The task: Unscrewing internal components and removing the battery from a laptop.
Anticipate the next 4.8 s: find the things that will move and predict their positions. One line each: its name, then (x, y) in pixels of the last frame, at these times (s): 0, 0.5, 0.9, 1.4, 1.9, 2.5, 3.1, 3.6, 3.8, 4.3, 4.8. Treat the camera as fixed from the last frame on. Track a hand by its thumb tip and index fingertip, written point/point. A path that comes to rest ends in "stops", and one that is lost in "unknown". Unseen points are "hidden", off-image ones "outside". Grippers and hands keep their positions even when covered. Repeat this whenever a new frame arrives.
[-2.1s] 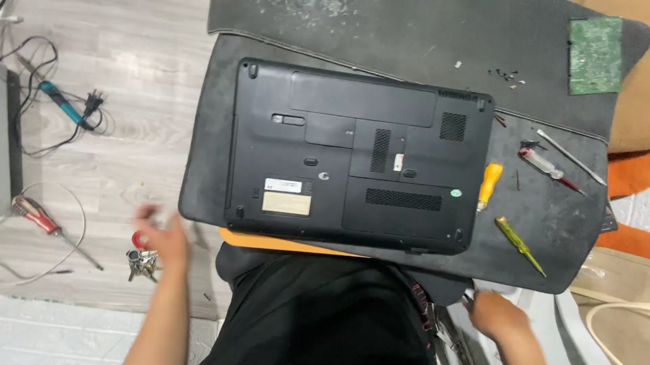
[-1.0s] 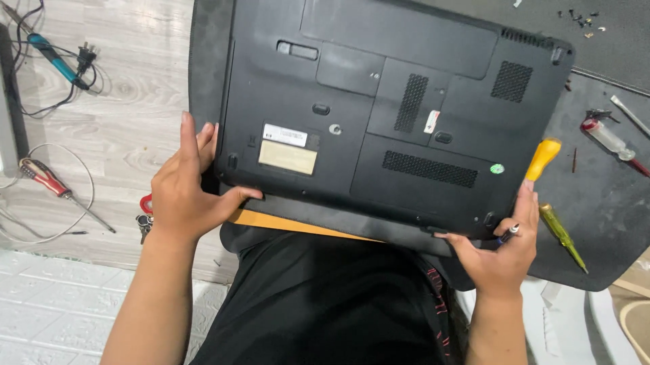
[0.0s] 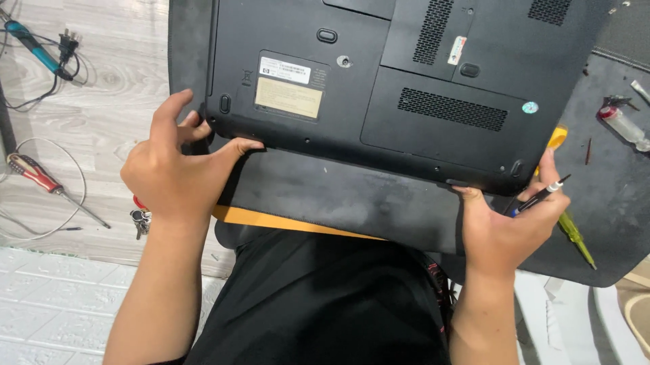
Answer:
black laptop: (397, 39) (388, 37) (399, 5) stops
small black precision screwdriver with blue cap: (536, 198) (548, 181) outside (489, 152) (465, 127) (473, 140) (455, 152) hidden hidden hidden hidden
left hand: (255, 132)/(186, 93) (307, 156)/(281, 115) (485, 91)/(575, 45) (448, 58)/(487, 37) outside (440, 12)/(460, 3) (433, 142)/(509, 113) (435, 141)/(454, 156) (435, 136)/(462, 152) (444, 150)/(441, 145) (455, 158)/(449, 156)
right hand: (459, 171)/(543, 159) (457, 188)/(557, 141) outside (472, 179)/(459, 147) (460, 138)/(461, 117) (475, 151)/(468, 143) (475, 164)/(452, 141) (481, 173)/(457, 155) (481, 171)/(463, 139) (459, 188)/(435, 169) (485, 187)/(475, 171)

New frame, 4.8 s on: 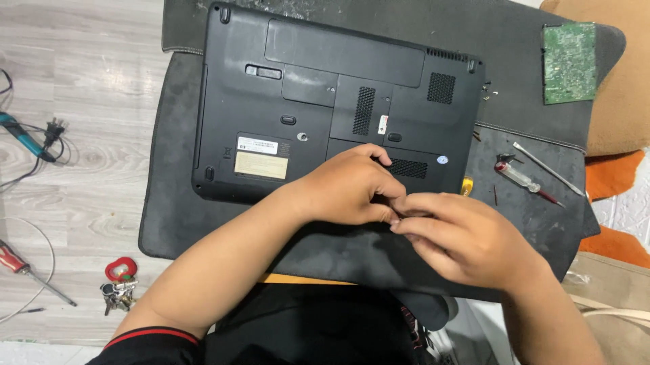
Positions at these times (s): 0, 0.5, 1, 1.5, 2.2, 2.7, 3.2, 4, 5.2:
small black precision screwdriver with blue cap: hidden (398, 224) (403, 199) hidden hidden (412, 202) (411, 195) (404, 194) (409, 190)
left hand: (393, 217)/(388, 216) (391, 231)/(394, 221) (403, 219)/(377, 207) (388, 199)/(385, 200) (385, 207)/(400, 208) (395, 211)/(387, 209) (392, 204)/(390, 199) (396, 210)/(390, 193) (395, 190)/(391, 189)
right hand: (415, 238)/(404, 225) (400, 147)/(397, 144) (389, 219)/(400, 209) (414, 221)/(403, 203) (414, 234)/(396, 215) (413, 233)/(401, 207) (409, 230)/(400, 199) (396, 230)/(396, 198) (400, 223)/(412, 192)

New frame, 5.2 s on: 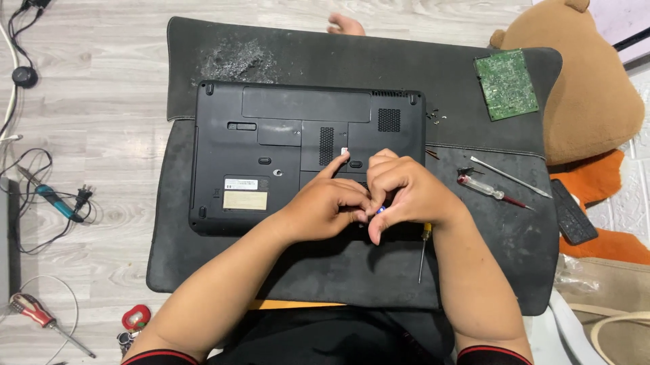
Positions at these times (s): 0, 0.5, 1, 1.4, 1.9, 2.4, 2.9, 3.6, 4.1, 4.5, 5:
left hand: (367, 216)/(364, 216) (366, 235)/(351, 223) (363, 232)/(355, 223) (364, 223)/(363, 221) (359, 223)/(370, 220) (362, 228)/(356, 222) (362, 228)/(349, 222) (367, 243)/(355, 216) (367, 239)/(362, 209) (373, 228)/(357, 217) (374, 230)/(353, 214)
right hand: (368, 241)/(377, 215) (362, 258)/(366, 227) (361, 260)/(366, 231) (361, 248)/(372, 217) (359, 254)/(369, 223) (359, 251)/(367, 222) (356, 256)/(362, 227) (357, 251)/(368, 220) (355, 250)/(371, 221) (352, 245)/(373, 219) (350, 242)/(371, 217)

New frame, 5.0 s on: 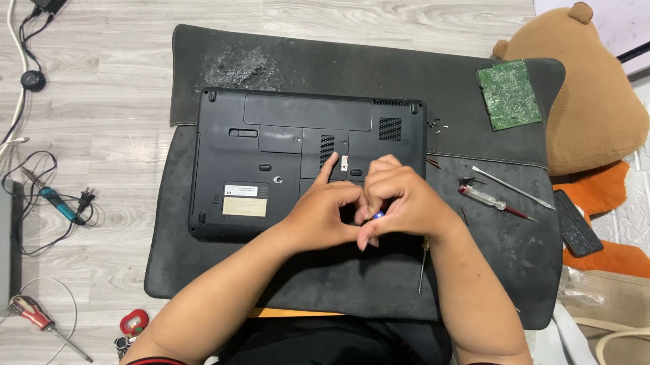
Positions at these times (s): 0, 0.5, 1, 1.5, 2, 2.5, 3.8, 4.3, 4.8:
small black precision screwdriver with blue cap: (375, 218) (375, 219) (374, 220) (375, 219) (374, 218) (378, 219) (359, 241) (363, 241) (372, 243)
left hand: (375, 236)/(354, 219) (373, 233)/(358, 216) (373, 235)/(355, 223) (374, 235)/(355, 218) (369, 230)/(350, 222) (374, 232)/(359, 218) (333, 181)/(336, 154) (342, 197)/(351, 172) (361, 247)/(364, 242)
right hand: (351, 246)/(371, 222) (348, 245)/(369, 222) (350, 250)/(371, 225) (351, 248)/(370, 224) (352, 245)/(370, 223) (349, 243)/(371, 226) (368, 233)/(368, 245) (370, 238)/(353, 222) (374, 266)/(374, 219)

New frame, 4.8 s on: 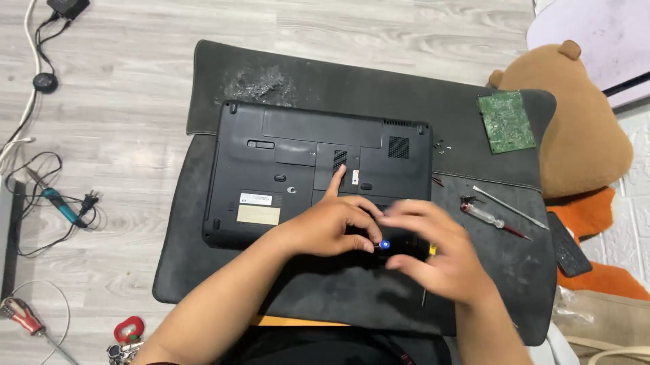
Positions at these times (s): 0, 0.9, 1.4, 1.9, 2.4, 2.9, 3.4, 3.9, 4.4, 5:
small black precision screwdriver with blue cap: (380, 245) (379, 230) (382, 231) (384, 231) (385, 233) (382, 240) (380, 235) stops
left hand: (370, 249)/(372, 244) (373, 236)/(370, 230) (375, 240)/(371, 234) (376, 238)/(372, 233) (373, 240)/(376, 234) (377, 248)/(372, 229) outside/(399, 363) (402, 341)/(415, 334) (372, 213)/(384, 218) (381, 247)/(377, 232)

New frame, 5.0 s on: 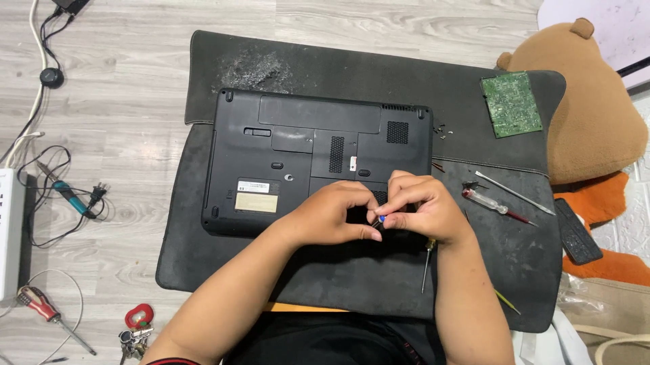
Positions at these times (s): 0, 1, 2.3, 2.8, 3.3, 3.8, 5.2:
small black precision screwdriver with blue cap: (378, 222) (375, 217) (366, 226) (370, 225) (365, 230) (374, 216) (364, 238)
left hand: (376, 236)/(372, 221) (379, 242)/(372, 213) (333, 159)/(337, 144) (336, 161)/(340, 146) (339, 164)/(341, 148) (338, 169)/(341, 154) (350, 222)/(377, 208)
right hand: (380, 226)/(382, 217) (373, 221)/(378, 212) (374, 226)/(364, 213) (378, 226)/(366, 219) (365, 232)/(355, 218) (375, 213)/(367, 203) (366, 251)/(357, 247)

